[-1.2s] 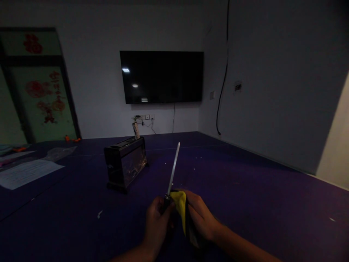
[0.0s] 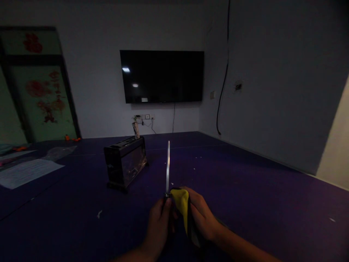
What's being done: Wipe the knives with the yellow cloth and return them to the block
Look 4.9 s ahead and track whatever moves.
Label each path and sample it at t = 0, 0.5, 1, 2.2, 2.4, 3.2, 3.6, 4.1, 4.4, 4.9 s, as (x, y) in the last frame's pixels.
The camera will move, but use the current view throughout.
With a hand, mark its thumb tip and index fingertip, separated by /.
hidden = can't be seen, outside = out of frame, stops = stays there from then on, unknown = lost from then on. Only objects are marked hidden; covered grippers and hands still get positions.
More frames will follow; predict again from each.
black-handled knife: (167, 182) (175, 184) (175, 184) (156, 145) (116, 120) (90, 131) (90, 130) (108, 114) (124, 113) (128, 131)
yellow and grey cloth: (184, 210) (188, 209) (187, 209) (199, 208) (204, 208) (207, 211) (208, 210) (207, 209) (207, 204) (206, 200)
left hand: (172, 200)/(175, 210) (175, 204)/(180, 218) (175, 204)/(178, 216) (149, 169)/(143, 165) (101, 133)/(93, 128) (64, 128)/(71, 126) (66, 127)/(75, 125) (94, 101)/(102, 103) (122, 99)/(125, 105) (127, 125)/(128, 132)
right hand: (187, 200)/(174, 197) (186, 196)/(175, 198) (187, 198)/(174, 197) (190, 195)/(183, 202) (192, 194)/(185, 201) (191, 197)/(185, 202) (191, 197)/(185, 202) (192, 196)/(184, 200) stops

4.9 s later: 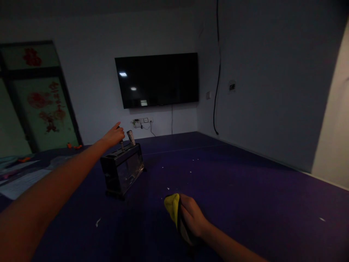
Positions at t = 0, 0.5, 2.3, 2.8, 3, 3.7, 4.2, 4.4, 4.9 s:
black-handled knife: (122, 142) (122, 140) (125, 137) (149, 127) (160, 127) (201, 126) (211, 132) (207, 134) (200, 135)
yellow and grey cloth: (177, 214) (176, 215) (169, 240) stops
black knife block: (123, 170) (123, 170) (126, 166) (155, 162) (164, 167) (202, 155) (212, 159) (208, 160) (203, 161)
left hand: (120, 137)/(121, 143) (123, 143)/(124, 149) (118, 160)/(105, 156) (128, 153)/(131, 147) (136, 154)/(139, 148) (124, 148)/(137, 150) (137, 149)/(136, 151) (129, 146)/(133, 150) (121, 146)/(122, 147)
right hand: (178, 204)/(171, 207) (178, 205)/(170, 206) (171, 203)/(167, 189) (180, 145)/(182, 134) (190, 141)/(186, 131) (208, 144)/(227, 138) (215, 150)/(239, 147) (210, 150)/(233, 148) (200, 150)/(230, 146)

